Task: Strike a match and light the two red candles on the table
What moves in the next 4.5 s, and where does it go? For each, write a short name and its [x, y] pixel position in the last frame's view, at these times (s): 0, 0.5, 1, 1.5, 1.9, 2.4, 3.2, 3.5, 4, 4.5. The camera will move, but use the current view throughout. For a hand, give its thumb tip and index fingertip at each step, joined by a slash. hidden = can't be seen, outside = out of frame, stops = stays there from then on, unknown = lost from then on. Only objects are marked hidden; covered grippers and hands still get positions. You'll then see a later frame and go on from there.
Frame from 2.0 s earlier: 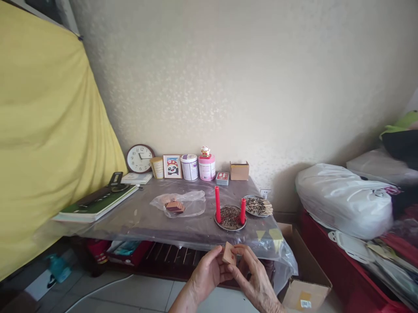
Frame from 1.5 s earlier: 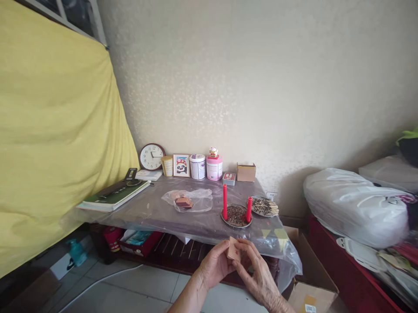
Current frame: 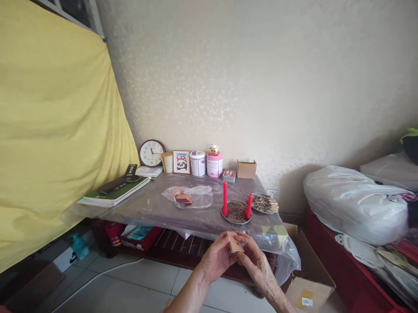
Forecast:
small brown matchbox: [235, 245] [236, 246] [236, 244] [236, 245] [236, 243] [235, 244] [240, 259] [237, 259] [236, 260] [236, 262]
left hand: [229, 236]/[237, 234] [229, 237]/[237, 233] [230, 237]/[236, 233] [230, 238]/[236, 233] [231, 238]/[237, 233] [230, 239]/[236, 232] [236, 250]/[246, 252] [234, 248]/[245, 255] [234, 250]/[244, 253] [236, 253]/[244, 257]
right hand: [239, 252]/[235, 239] [239, 251]/[235, 239] [240, 251]/[235, 237] [240, 252]/[237, 237] [241, 252]/[239, 234] [243, 250]/[240, 237] [251, 245]/[251, 248] [250, 250]/[246, 249] [250, 253]/[243, 252] [248, 256]/[243, 257]

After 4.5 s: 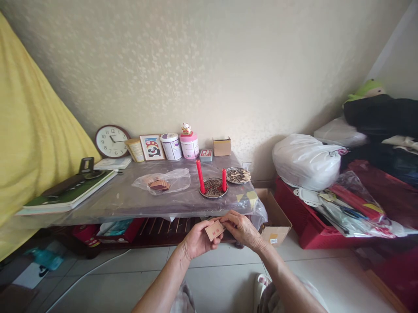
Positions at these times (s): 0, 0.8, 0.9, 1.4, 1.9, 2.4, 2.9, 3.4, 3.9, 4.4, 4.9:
small brown matchbox: [214, 230] [215, 231] [215, 231] [216, 229] [213, 221] [212, 217] [213, 220] [217, 217] [217, 216] [214, 213] [215, 214]
wooden matchstick: hidden [224, 222] [224, 221] [223, 216] [225, 210] hidden hidden hidden hidden [226, 206] [225, 208]
left hand: [214, 222]/[221, 223] [214, 223]/[222, 218] [214, 222]/[222, 217] [213, 222]/[221, 213] [209, 216]/[215, 206] [207, 214]/[212, 203] [208, 214]/[213, 208] [208, 213]/[212, 208] [216, 221]/[218, 209] [211, 216]/[213, 209] [212, 217]/[214, 211]
right hand: [225, 222]/[221, 224] [228, 221]/[226, 223] [227, 220]/[226, 222] [225, 216]/[227, 218] [233, 208]/[234, 209] [217, 229]/[218, 206] [217, 230]/[218, 209] [222, 223]/[223, 209] [222, 222]/[223, 208] [236, 207]/[234, 203] [235, 207]/[232, 203]

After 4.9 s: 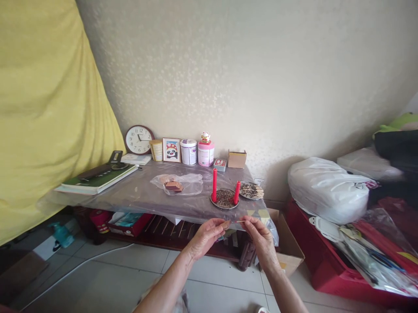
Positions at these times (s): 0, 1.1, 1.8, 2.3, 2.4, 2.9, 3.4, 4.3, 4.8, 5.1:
wooden matchstick: [236, 222] [231, 227] stops
right hand: [246, 222]/[244, 218] [238, 229]/[235, 226] [238, 228]/[235, 227] [238, 227]/[236, 227] [238, 226]/[236, 226] [238, 228]/[236, 228] [239, 228]/[236, 227] [233, 228]/[231, 229] stops

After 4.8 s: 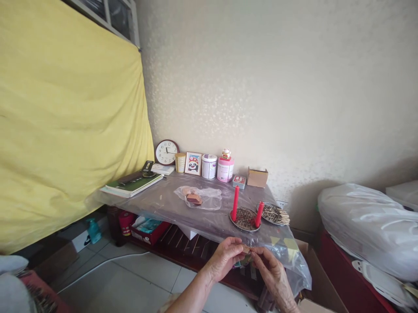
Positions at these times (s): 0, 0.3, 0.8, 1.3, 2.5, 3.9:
left hand: [241, 247]/[242, 242] [245, 250]/[247, 245] [247, 255]/[249, 246] [248, 258]/[249, 247] [245, 252]/[245, 247] [245, 248]/[246, 244]
right hand: [252, 255]/[249, 252] [255, 256]/[252, 253] [255, 256]/[252, 252] [256, 255]/[253, 253] [262, 251]/[260, 248] [262, 251]/[260, 249]

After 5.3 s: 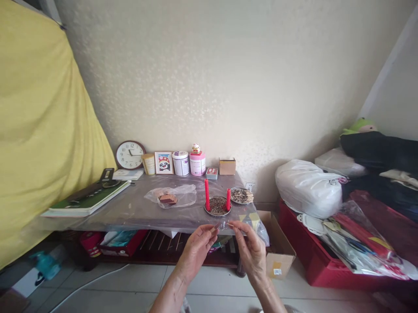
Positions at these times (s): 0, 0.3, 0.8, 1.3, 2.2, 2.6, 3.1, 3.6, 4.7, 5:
small brown matchbox: [216, 229] [217, 231] [213, 230] [219, 231] [205, 232] [206, 234] [212, 233] [210, 237] stops
wooden matchstick: [225, 225] [224, 227] [237, 220] [225, 227] [241, 221] [243, 222] [239, 221] [232, 212] [214, 185] [211, 180]
left hand: [208, 232]/[213, 227] [210, 234]/[213, 230] [208, 233]/[211, 231] [215, 234]/[216, 231] [201, 234]/[203, 233] [204, 232]/[205, 231] [211, 234]/[211, 232] stops
right hand: [236, 230]/[231, 224] [234, 236]/[228, 231] [243, 226]/[240, 223] [234, 233]/[230, 230] [248, 224]/[246, 222] [249, 225]/[248, 223] [246, 225]/[247, 224] [239, 216]/[240, 216] [219, 187]/[219, 189] [216, 183]/[216, 184]

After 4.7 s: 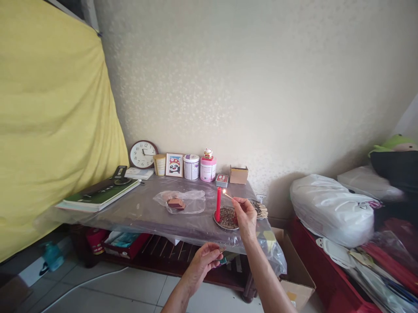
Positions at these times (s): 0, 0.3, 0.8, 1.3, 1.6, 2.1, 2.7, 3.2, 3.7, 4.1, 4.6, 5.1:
wooden matchstick: [229, 196] [226, 190] [224, 189] [224, 188] [223, 188] [223, 189] [223, 188] [228, 185] [250, 201] [248, 202] stops
right hand: [235, 199]/[234, 200] [231, 194]/[231, 195] [228, 192]/[228, 192] [227, 191]/[228, 192] [227, 191]/[227, 192] [228, 191]/[228, 192] [228, 191]/[228, 191] [236, 188]/[235, 189] [258, 204]/[256, 205] [254, 204]/[252, 205] stops

